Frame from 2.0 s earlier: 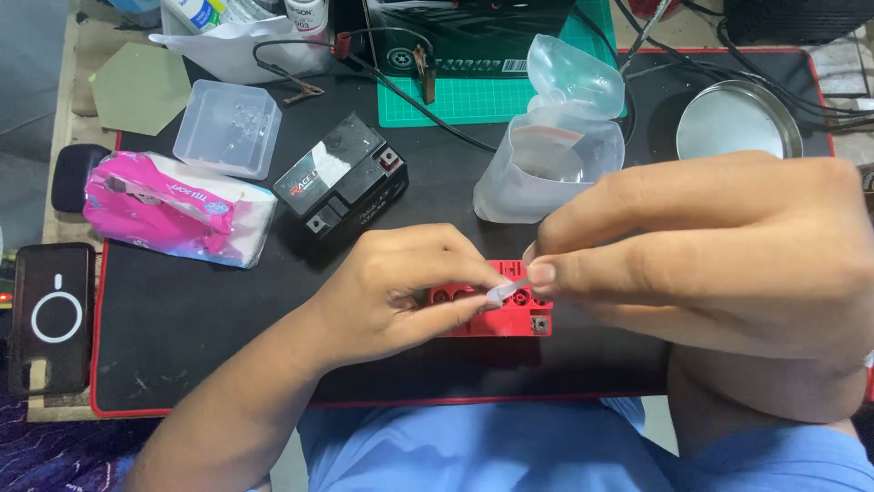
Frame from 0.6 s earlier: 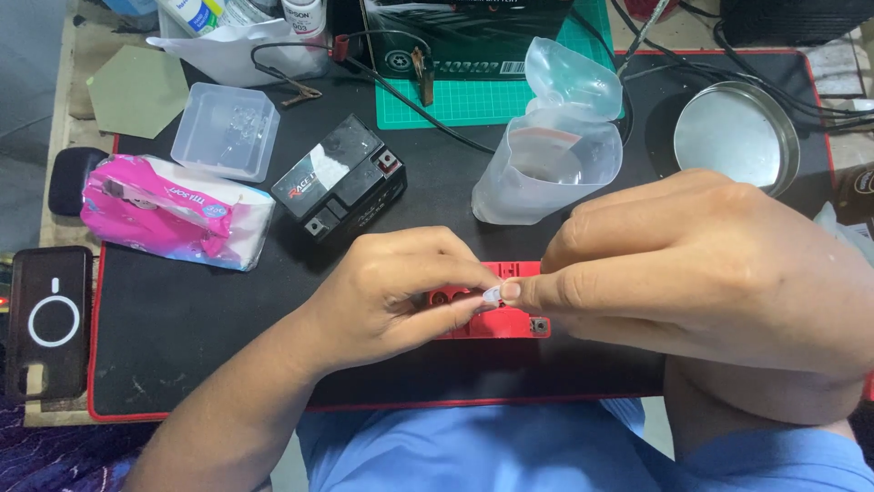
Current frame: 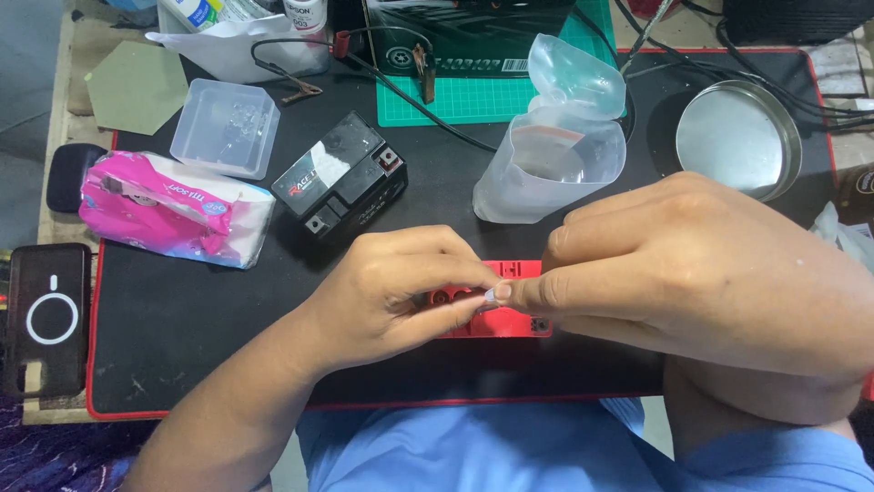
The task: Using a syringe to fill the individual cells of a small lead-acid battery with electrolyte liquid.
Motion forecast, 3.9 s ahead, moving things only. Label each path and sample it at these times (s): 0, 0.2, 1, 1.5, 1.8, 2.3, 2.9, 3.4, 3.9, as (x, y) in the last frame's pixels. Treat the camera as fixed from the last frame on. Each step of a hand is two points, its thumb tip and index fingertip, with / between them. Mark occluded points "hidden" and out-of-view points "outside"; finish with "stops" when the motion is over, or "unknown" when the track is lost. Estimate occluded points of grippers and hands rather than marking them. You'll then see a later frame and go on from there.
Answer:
small clear plastic syringe: (490, 298) (490, 297) (599, 252) (690, 157) (658, 102) (582, 99) (574, 99) (579, 102) (582, 101)
left hand: (487, 303)/(501, 289) (486, 301)/(503, 290) (587, 256)/(603, 235) (663, 158)/(697, 128) (659, 120)/(673, 67) (586, 114)/(586, 94) (569, 122)/(563, 108) (571, 125)/(563, 117) (572, 126)/(562, 120)
right hand: (534, 308)/(571, 307) (532, 314)/(566, 311) (656, 271)/(635, 248) (727, 181)/(753, 167) (690, 139)/(696, 105) (593, 99)/(600, 100) (594, 80)/(595, 89) (597, 81)/(608, 78) (607, 58)/(614, 78)

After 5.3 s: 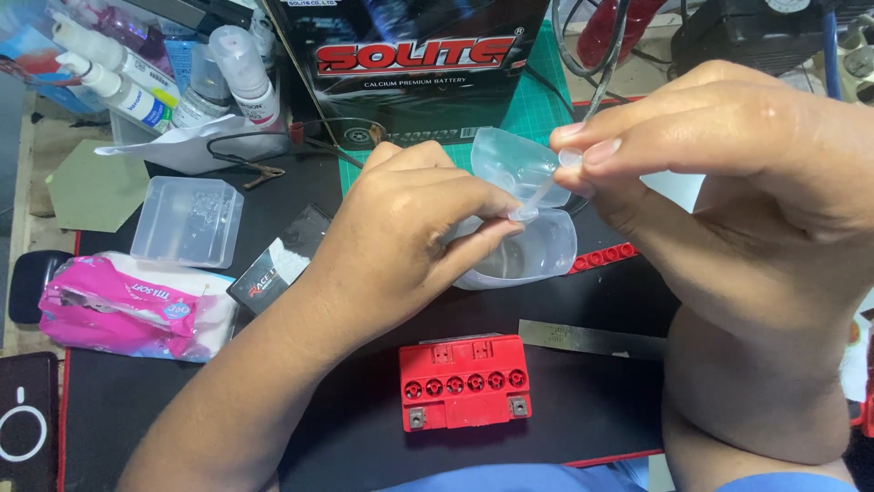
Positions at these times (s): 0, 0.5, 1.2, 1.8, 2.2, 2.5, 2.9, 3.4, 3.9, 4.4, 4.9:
small clear plastic syringe: (527, 212) (526, 211) (525, 211) (524, 211) (524, 212) (524, 214) (522, 218) (526, 214) (550, 243) (567, 356) (457, 383)
left hand: (515, 227)/(509, 219) (515, 227)/(509, 219) (515, 227)/(509, 219) (516, 227)/(510, 218) (515, 227)/(510, 219) (515, 227)/(510, 222) (514, 230)/(511, 227) (517, 225)/(515, 216) (544, 252)/(539, 233) (531, 380)/(542, 363) (442, 401)/(451, 371)
right hand: (547, 182)/(563, 172) (551, 189)/(574, 163) (554, 202)/(589, 156) (553, 209)/(601, 141) (555, 212)/(621, 129) (552, 223)/(622, 134) (570, 239)/(664, 144) (578, 238)/(708, 111) (579, 317)/(793, 234) (566, 355)/(864, 347) (473, 413)/(497, 325)

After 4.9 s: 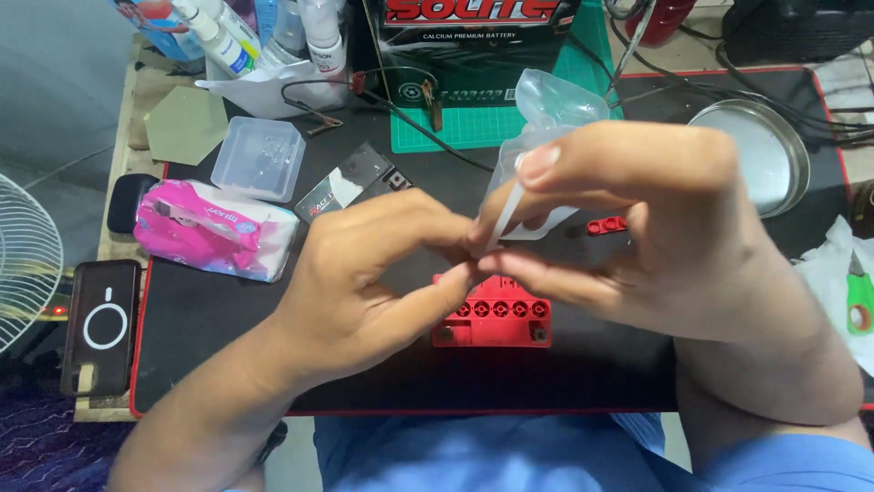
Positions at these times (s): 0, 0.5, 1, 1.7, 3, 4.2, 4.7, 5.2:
small clear plastic syringe: (492, 243) (466, 266) (464, 270) (459, 291) (461, 292) (459, 296) (458, 283) (618, 197)
left hand: (477, 266)/(487, 236) (448, 288)/(453, 276) (451, 288)/(456, 277) (468, 299)/(465, 287) (470, 301)/(466, 292) (465, 298)/(465, 292) (454, 293)/(453, 275) (600, 203)/(622, 178)
right hand: (502, 278)/(532, 172) (470, 300)/(468, 264) (461, 302)/(474, 280) (488, 289)/(489, 282) (496, 288)/(496, 289) (493, 293)/(474, 295) (520, 318)/(493, 292) (619, 233)/(694, 197)

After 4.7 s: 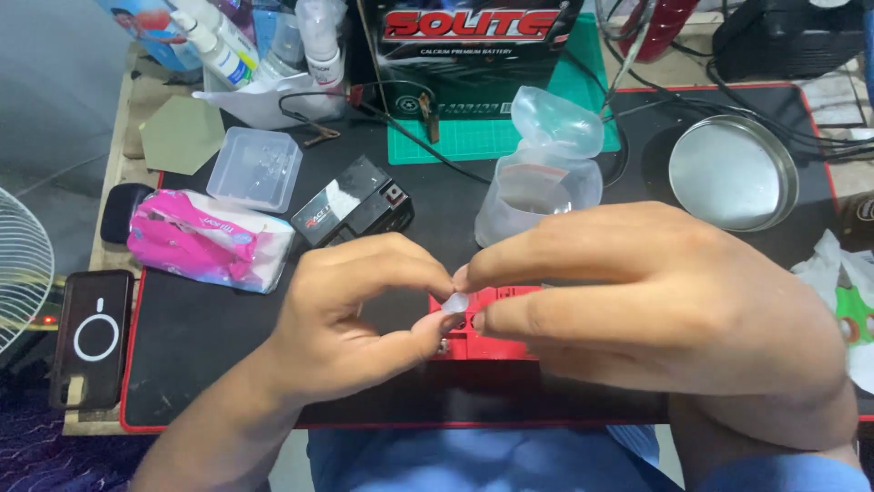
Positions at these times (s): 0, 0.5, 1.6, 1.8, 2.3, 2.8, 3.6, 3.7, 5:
small clear plastic syringe: (456, 303) (614, 225) (546, 143) (545, 145) (549, 144) (555, 138) (556, 140) (556, 141) (551, 147)
left hand: (452, 312)/(451, 294) (596, 232)/(618, 210) (546, 151)/(547, 137) (544, 154)/(546, 142) (547, 160)/(545, 146) (544, 158)/(543, 147) (551, 158)/(547, 147) (549, 158)/(548, 143) (542, 166)/(543, 156)
right hand: (518, 341)/(492, 314) (615, 257)/(687, 226) (555, 129)/(560, 140) (558, 136)/(560, 139) (559, 128)/(573, 130) (582, 92)/(601, 104) (569, 100)/(594, 108) (569, 99)/(593, 106) (562, 100)/(597, 96)

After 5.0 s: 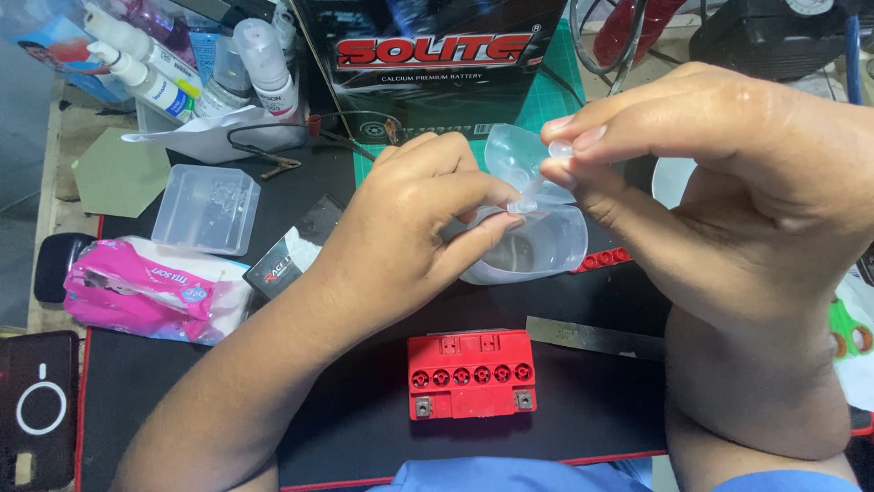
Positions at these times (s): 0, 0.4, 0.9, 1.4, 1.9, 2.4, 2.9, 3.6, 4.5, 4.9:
small clear plastic syringe: (524, 205) (524, 205) (523, 206) (522, 207) (525, 207) (532, 215) (555, 303) (411, 387) (392, 402) (396, 415)
left hand: (516, 219)/(516, 207) (515, 220)/(512, 212) (515, 220)/(515, 212) (516, 220)/(513, 216) (517, 223)/(515, 217) (519, 228)/(520, 225) (550, 306)/(539, 302) (398, 419)/(400, 388) (400, 399)/(397, 394) (405, 409)/(407, 395)
right hand: (534, 159)/(574, 163) (534, 157)/(578, 160) (535, 155)/(586, 156) (537, 158)/(594, 156) (539, 159)/(607, 148) (572, 164)/(643, 149) (626, 364)/(748, 380) (420, 417)/(405, 346) (414, 449)/(388, 403) (416, 442)/(415, 419)

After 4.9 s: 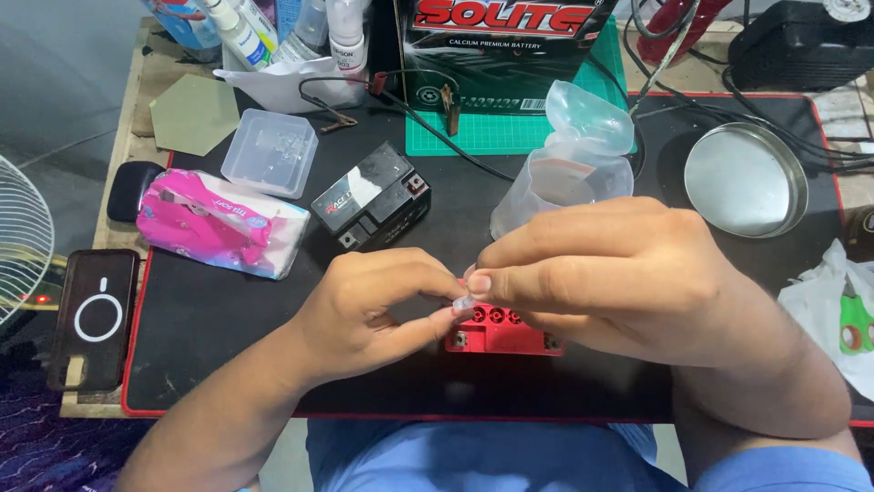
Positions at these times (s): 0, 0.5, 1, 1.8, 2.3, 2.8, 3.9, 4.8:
small clear plastic syringe: (463, 302) (463, 302) (460, 304) (454, 304) (457, 305) (543, 283) (604, 135) (599, 130)
left hand: (462, 312)/(465, 300) (463, 309)/(465, 300) (462, 309)/(462, 300) (456, 311)/(459, 298) (460, 311)/(459, 301) (545, 295)/(553, 274) (609, 145)/(604, 138) (594, 142)/(596, 101)
right hand: (492, 306)/(490, 290) (504, 291)/(490, 288) (503, 299)/(477, 293) (506, 295)/(504, 302) (507, 296)/(498, 309) (587, 266)/(575, 284) (616, 129)/(619, 136) (610, 123)/(615, 132)

